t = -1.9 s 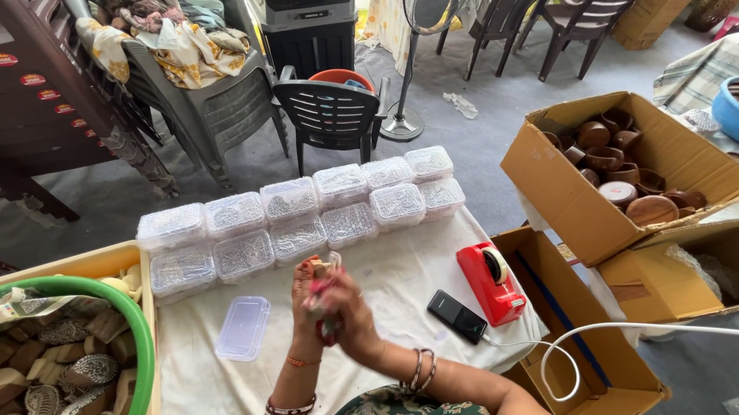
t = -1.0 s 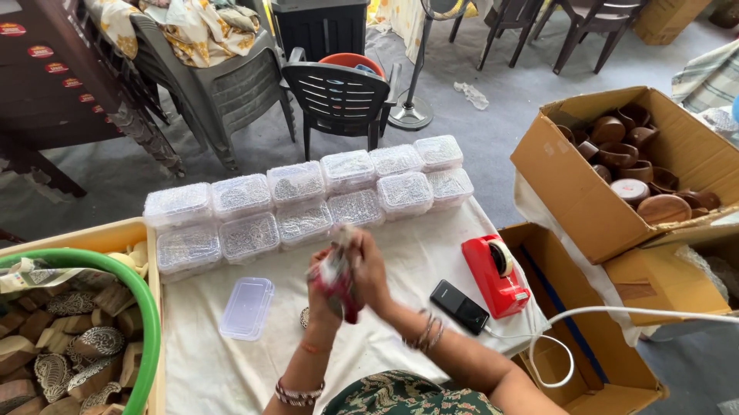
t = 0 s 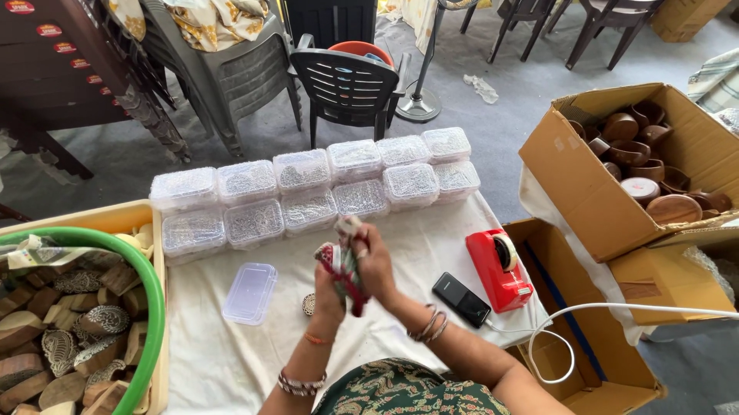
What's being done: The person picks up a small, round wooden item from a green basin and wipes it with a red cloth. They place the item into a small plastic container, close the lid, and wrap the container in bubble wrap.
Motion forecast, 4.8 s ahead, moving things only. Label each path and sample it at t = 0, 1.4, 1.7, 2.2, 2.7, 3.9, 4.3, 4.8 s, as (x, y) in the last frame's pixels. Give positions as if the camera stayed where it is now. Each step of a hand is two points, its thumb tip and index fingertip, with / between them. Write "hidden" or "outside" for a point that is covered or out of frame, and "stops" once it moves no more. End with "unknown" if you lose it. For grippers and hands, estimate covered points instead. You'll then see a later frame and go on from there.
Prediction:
red patterned cloth: (346, 265) (354, 263) (344, 271) (348, 268) (370, 249) (374, 260) (366, 259) (363, 272)
carved brown wooden block: hidden hidden hidden hidden (362, 280) (356, 277) (358, 283) (347, 274)
left hand: (335, 252)/(341, 243) (340, 260)/(341, 253) (343, 261)/(351, 255) (340, 262)/(349, 255) (351, 260)/(360, 258) (346, 258)/(343, 255) (352, 263)/(360, 262) (354, 268)/(362, 266)
right hand: (356, 239)/(352, 233) (362, 244)/(359, 230) (357, 269)/(355, 252) (362, 251)/(358, 238) (375, 231)/(368, 220) (382, 237)/(377, 228) (366, 236)/(358, 228) (367, 247)/(357, 244)

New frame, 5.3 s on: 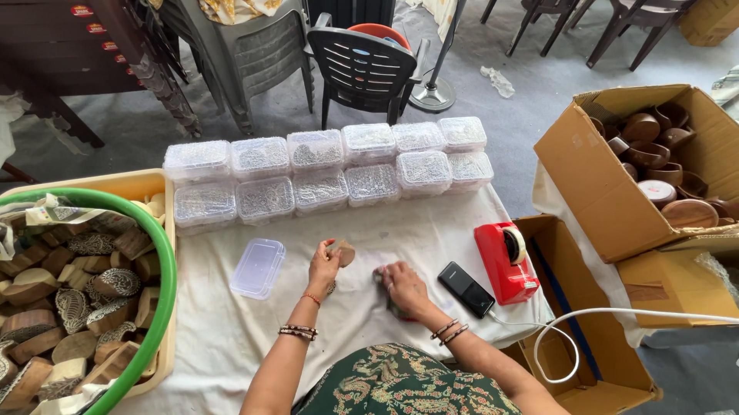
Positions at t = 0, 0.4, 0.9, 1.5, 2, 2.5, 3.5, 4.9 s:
red patterned cloth: (388, 293) (387, 291) (347, 270) (356, 268) (347, 268) (337, 266) (367, 253) (372, 276)
round white-patterned wooden block: (330, 287) (328, 283) hidden hidden hidden hidden hidden (372, 261)
left hand: (341, 250)/(334, 240) (337, 293)/(322, 272) (345, 250)/(356, 245) (347, 251)/(355, 246) (348, 248)/(352, 245) (332, 244)/(337, 245) (357, 250)/(366, 246) (363, 256)/(364, 248)
right hand: (385, 276)/(386, 270) (395, 289)/(385, 271) (348, 267)/(350, 249) (351, 252)/(349, 237) (348, 264)/(347, 245) (340, 281)/(341, 265) (370, 227)/(365, 218) (373, 246)/(373, 235)

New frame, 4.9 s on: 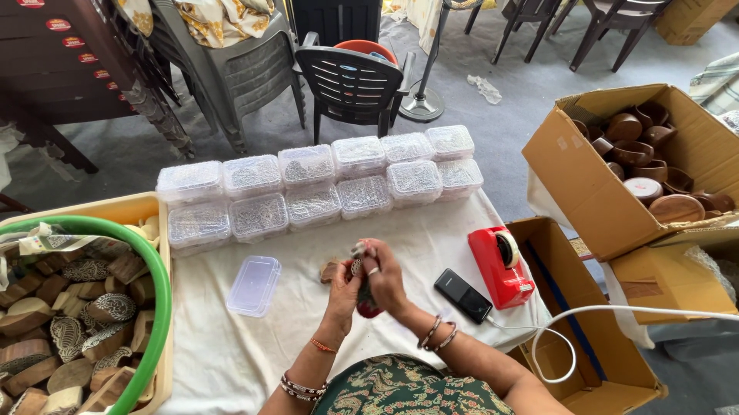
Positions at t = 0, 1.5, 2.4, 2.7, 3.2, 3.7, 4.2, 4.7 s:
red patterned cloth: (366, 286) (368, 290) (377, 291) (358, 305) (347, 287) (383, 285) (393, 293) (393, 291)
round white-patterned wooden block: (354, 269) (348, 271) (364, 283) (328, 266) (353, 283) (378, 300) (327, 302) (325, 305)
left hand: (358, 268)/(359, 259) (342, 260)/(347, 256) (354, 268)/(361, 264) (316, 253)/(328, 250) (328, 255)/(339, 250) (373, 278)/(379, 278) (328, 301)/(317, 290) (267, 306)/(234, 282)
right hand: (366, 257)/(365, 245) (370, 252)/(361, 249) (360, 251)/(352, 254) (356, 282)/(353, 273) (348, 278)/(345, 266) (379, 250)/(371, 244) (395, 285)/(391, 272) (395, 289)/(392, 272)

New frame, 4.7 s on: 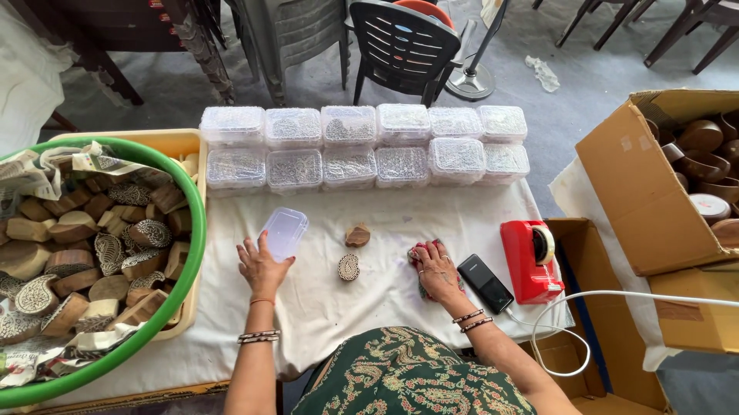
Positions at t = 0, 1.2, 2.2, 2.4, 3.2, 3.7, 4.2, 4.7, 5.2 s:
carved brown wooden block: (357, 236) (357, 236) (357, 236) (357, 236) (357, 236) (405, 233) (386, 251) (356, 258) (357, 257)
round white-patterned wooden block: (348, 267) (397, 265) (407, 247) (398, 245) (336, 265) stops
small clear plastic container with lid: (283, 234) (334, 244) (357, 255) (357, 255) (350, 261) stops
left hand: (292, 259)/(264, 230) (311, 245)/(308, 236) (330, 246)/(332, 243) (329, 245)/(331, 244) (330, 252)/(331, 244) (329, 252)/(329, 243) (328, 251)/(327, 242) (328, 253)/(328, 245) (337, 267)/(329, 246)
right hand: (419, 263)/(418, 247) (391, 276)/(400, 251) (413, 242)/(414, 235) (407, 236)/(404, 234) (357, 275)/(346, 264) (413, 247)/(415, 225) (402, 241)/(388, 243) (369, 257)/(371, 246) (373, 268)/(362, 261)

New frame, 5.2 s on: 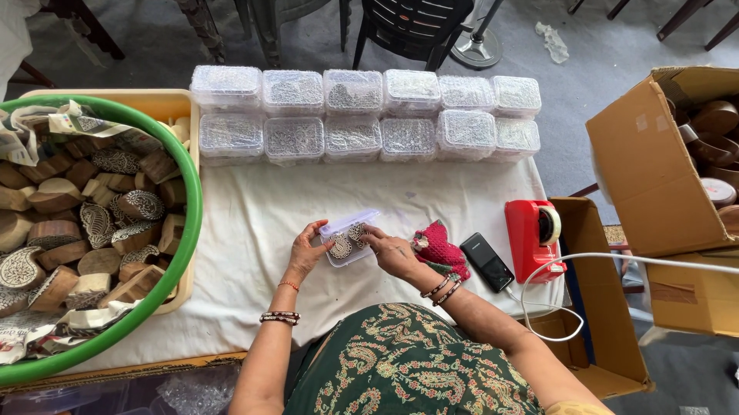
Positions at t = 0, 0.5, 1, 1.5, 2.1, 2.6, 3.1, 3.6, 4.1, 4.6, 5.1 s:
carved brown wooden block: (358, 234) (361, 237) (361, 233) (359, 235) (363, 225) (362, 228) (369, 217) hidden hidden hidden hidden
round white-patterned wooden block: (339, 246) (339, 246) (341, 243) (345, 251) (375, 245) (374, 250) (357, 238) hidden hidden hidden hidden
small clear plastic container with lid: (350, 240) (353, 237) (352, 239) (353, 242) (367, 234) (364, 238) (363, 228) (371, 234) (370, 237) stops
left hand: (335, 243)/(328, 221) (321, 245)/(327, 224) (335, 245)/(326, 224) (340, 252)/(325, 229) (353, 223)/(343, 199) (366, 260)/(339, 231) (344, 236)/(355, 224) (371, 253)/(356, 217) (369, 268)/(357, 220) stops
right hand: (373, 246)/(362, 238) (391, 230)/(386, 226) (376, 248)/(383, 229) (380, 241)/(385, 232) (395, 236)/(399, 232) (389, 247)/(389, 251) (386, 224)/(390, 214) (384, 249)/(386, 225) (390, 256)/(383, 228) stops

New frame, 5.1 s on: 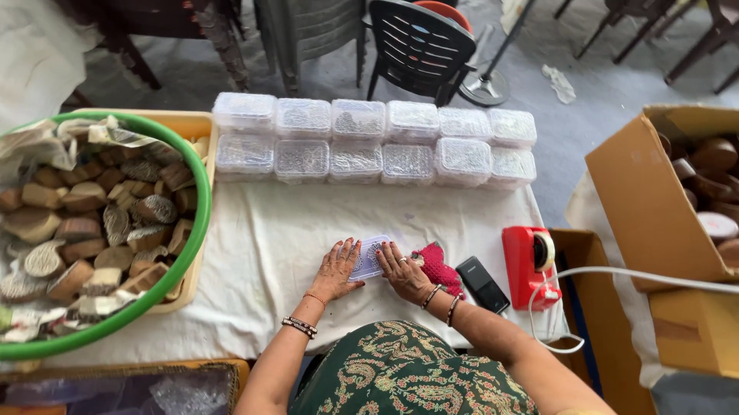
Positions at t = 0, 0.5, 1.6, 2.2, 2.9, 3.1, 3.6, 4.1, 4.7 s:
small clear plastic container with lid: (368, 258) (377, 238) stops
piece of bubble wrap: (185, 390) (185, 390) (168, 398) (352, 275) (345, 255) (346, 252) (372, 272) (361, 260) (354, 272)
left hand: (363, 284)/(359, 242) (326, 296)/(312, 276) (158, 411)/(138, 413) (357, 289)/(344, 264) (304, 263)/(305, 249) (309, 254)/(310, 250) (365, 263)/(363, 251) (332, 242)/(334, 235) (350, 249)/(348, 237)
right hand: (388, 271)/(380, 249) (391, 262)/(391, 237) (399, 260)/(396, 235) (369, 285)/(359, 277) (394, 242)/(391, 248) (401, 238)/(395, 237) (393, 247)/(386, 240) (395, 253)/(396, 245) (363, 267)/(366, 249)

